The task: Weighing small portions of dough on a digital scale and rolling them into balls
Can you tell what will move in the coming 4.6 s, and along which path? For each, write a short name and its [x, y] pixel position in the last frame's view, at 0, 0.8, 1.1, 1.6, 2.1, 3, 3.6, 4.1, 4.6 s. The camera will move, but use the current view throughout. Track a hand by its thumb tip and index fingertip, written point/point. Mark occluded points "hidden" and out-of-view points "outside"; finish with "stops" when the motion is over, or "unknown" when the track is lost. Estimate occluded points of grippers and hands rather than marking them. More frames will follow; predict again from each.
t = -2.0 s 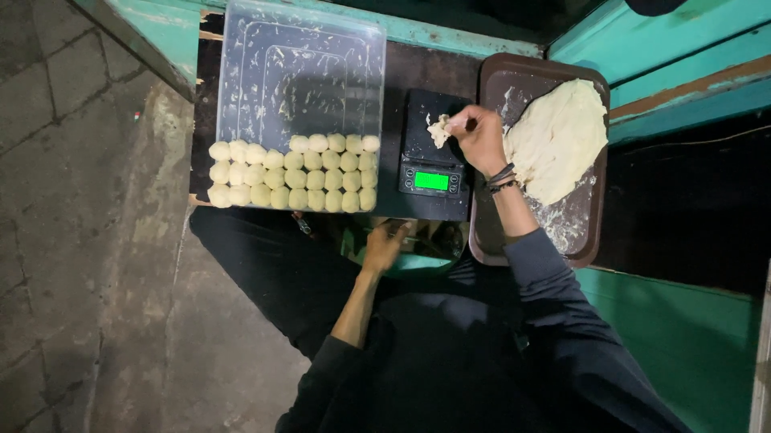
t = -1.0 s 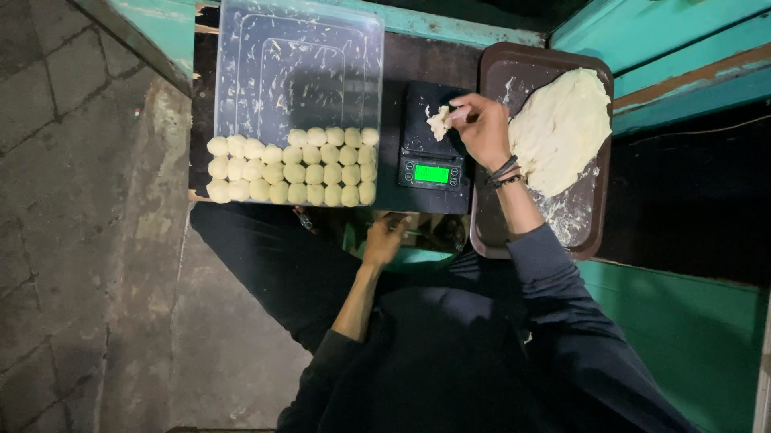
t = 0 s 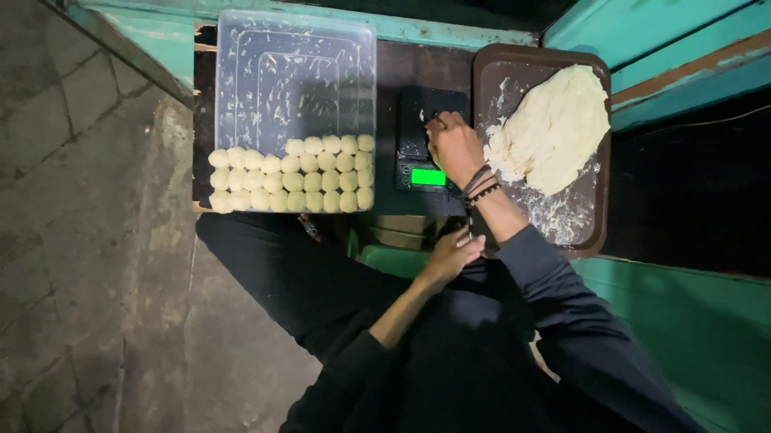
small dough ball: [436, 146] [433, 179] [442, 174] [449, 190] [437, 226] [425, 221] [418, 217] [431, 174] [444, 128]
left hand: [485, 234]/[468, 226] [422, 152]/[428, 139] [434, 169]/[442, 152] [396, 166]/[454, 158] [366, 187]/[416, 146] [355, 180]/[420, 118] [349, 174]/[402, 123] [313, 146]/[342, 113] [322, 204]/[346, 193]
right hand: [430, 136]/[431, 131] [432, 188]/[432, 131] [444, 177]/[447, 131] [444, 177]/[450, 110] [418, 213]/[430, 138] [399, 228]/[392, 179] [391, 310]/[374, 223] [421, 185]/[427, 163] [492, 99]/[485, 92]

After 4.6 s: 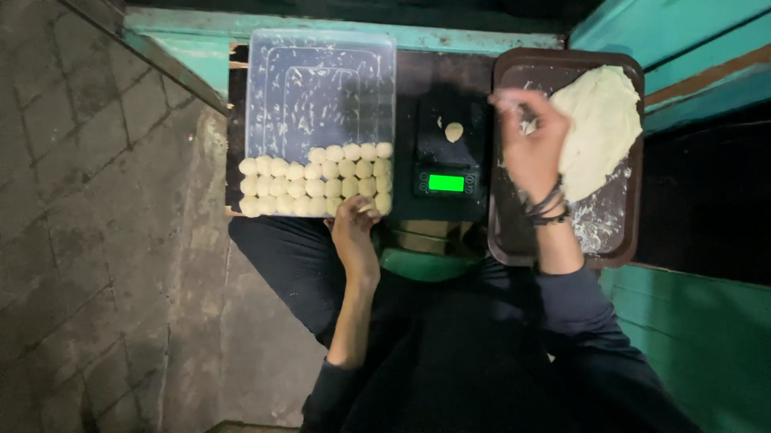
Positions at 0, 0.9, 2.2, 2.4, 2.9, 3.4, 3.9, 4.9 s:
small dough ball: [454, 131] [453, 129] hidden hidden [306, 156] stops
left hand: [339, 205]/[363, 195] [411, 237]/[407, 238] [400, 238]/[402, 234] [399, 237]/[400, 234] [413, 245]/[414, 246] [514, 262]/[503, 252] [499, 252]/[503, 253] [527, 207]/[506, 179]
right hand: [502, 101]/[494, 95] [468, 129]/[463, 113] [311, 151]/[290, 136] [304, 153]/[297, 145] [499, 142]/[506, 138] [544, 181]/[565, 149] [534, 191]/[542, 177] [596, 184]/[579, 145]

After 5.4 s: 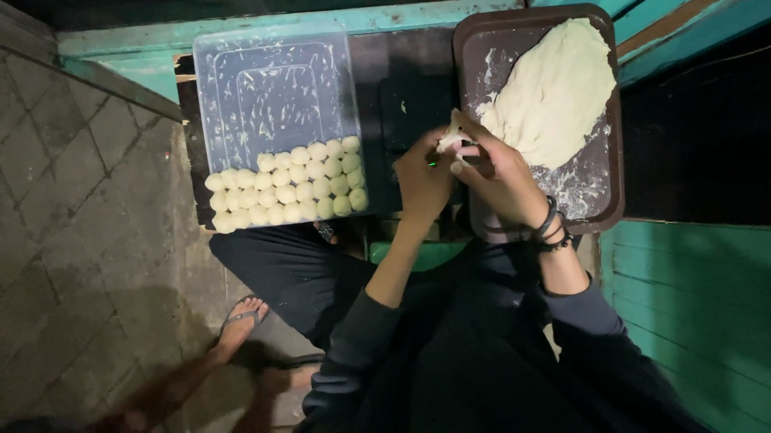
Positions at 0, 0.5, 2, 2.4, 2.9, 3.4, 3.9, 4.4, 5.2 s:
ragged piece of dough: [453, 133] [425, 116] [422, 116] [439, 106] [428, 110] stops
left hand: [454, 145]/[452, 130] [422, 125]/[419, 114] [440, 97]/[426, 101] [446, 78]/[432, 88] [466, 130]/[460, 126] [500, 180]/[502, 174] [498, 176]/[489, 174] [469, 161]/[467, 146] [410, 92]/[407, 81]
right hand: [449, 167]/[455, 112] [494, 109]/[501, 63] [549, 156]/[551, 126] [550, 151]/[552, 127] [543, 151]/[545, 120] [531, 173]/[526, 154] [532, 157]/[538, 152] [536, 149]/[553, 132] [548, 150]/[551, 131]

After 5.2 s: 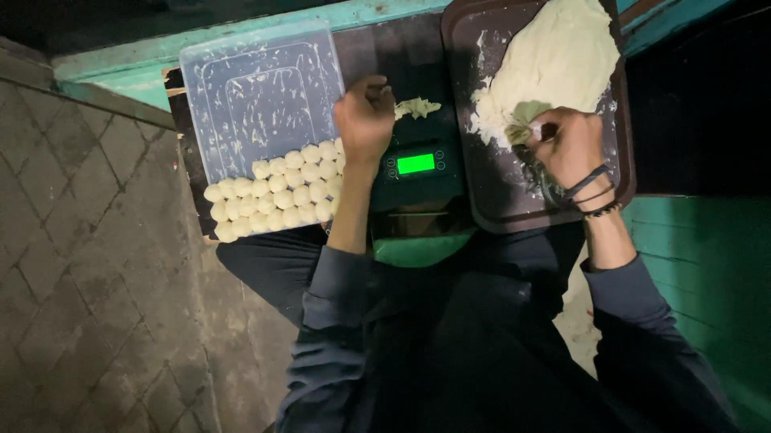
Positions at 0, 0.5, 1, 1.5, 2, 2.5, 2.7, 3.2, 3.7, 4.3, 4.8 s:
left hand: [386, 93]/[382, 82] [489, 135]/[472, 99] [458, 120]/[452, 111] [440, 130]/[436, 116] [400, 112]/[412, 96] [417, 94]/[416, 101] [420, 99]/[418, 97] [380, 107]/[375, 115] [426, 188]/[397, 170] [407, 153]/[404, 150] [428, 103]/[411, 103]
right hand: [536, 142]/[539, 121] [513, 131]/[505, 87] [471, 132]/[461, 117] [465, 130]/[433, 122] [524, 108]/[500, 89] [560, 107]/[535, 97] [562, 108]/[552, 106] [554, 131]/[555, 122] [505, 131]/[461, 120] [537, 136]/[473, 121] [550, 139]/[541, 133]

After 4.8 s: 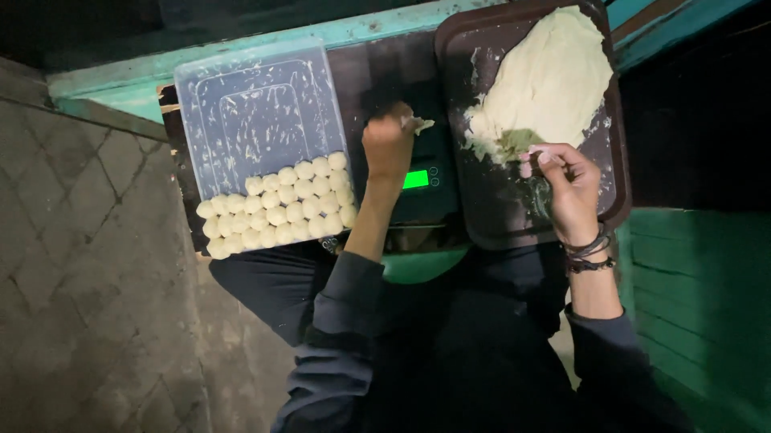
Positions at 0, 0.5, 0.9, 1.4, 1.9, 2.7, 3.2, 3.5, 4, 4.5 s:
left hand: [425, 119]/[408, 119] [439, 124]/[429, 124] [514, 187]/[491, 144] [482, 173]/[483, 164] [426, 128]/[428, 129] [440, 130]/[427, 110] [466, 130]/[463, 120] [446, 138]/[456, 136] [406, 122]/[407, 113] [401, 128]/[403, 95]
right hand: [543, 156]/[534, 151] [540, 156]/[538, 153] [578, 151]/[510, 145] [607, 164]/[519, 131] [600, 151]/[518, 136] [585, 141]/[515, 144] [543, 124]/[460, 131] [530, 126]/[453, 132] [544, 144]/[492, 147] [522, 146]/[497, 149]

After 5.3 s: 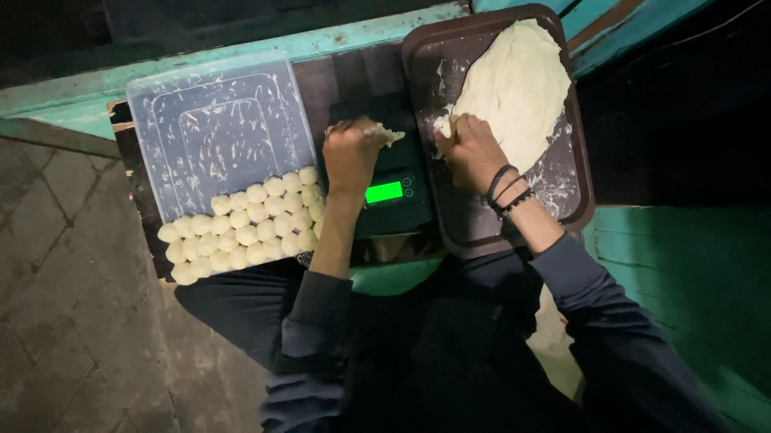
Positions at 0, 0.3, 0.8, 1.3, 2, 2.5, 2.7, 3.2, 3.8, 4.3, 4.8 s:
left hand: [383, 129]/[374, 132] [421, 160]/[394, 131] [460, 256]/[453, 229] [455, 242]/[444, 220] [437, 175]/[425, 164] [378, 137]/[380, 125] [373, 133]/[382, 118] [379, 126]/[377, 108] [379, 132]/[384, 104] [386, 193]/[380, 183] [466, 246]/[469, 247]
right hand: [448, 157]/[445, 146] [451, 159]/[436, 141] [451, 168]/[440, 155] [459, 167]/[449, 159] [455, 189]/[439, 171] [466, 170]/[463, 144] [479, 170]/[478, 144] [518, 156]/[519, 139] [517, 159]/[519, 143] [483, 177]/[487, 161] [455, 179]/[437, 152]

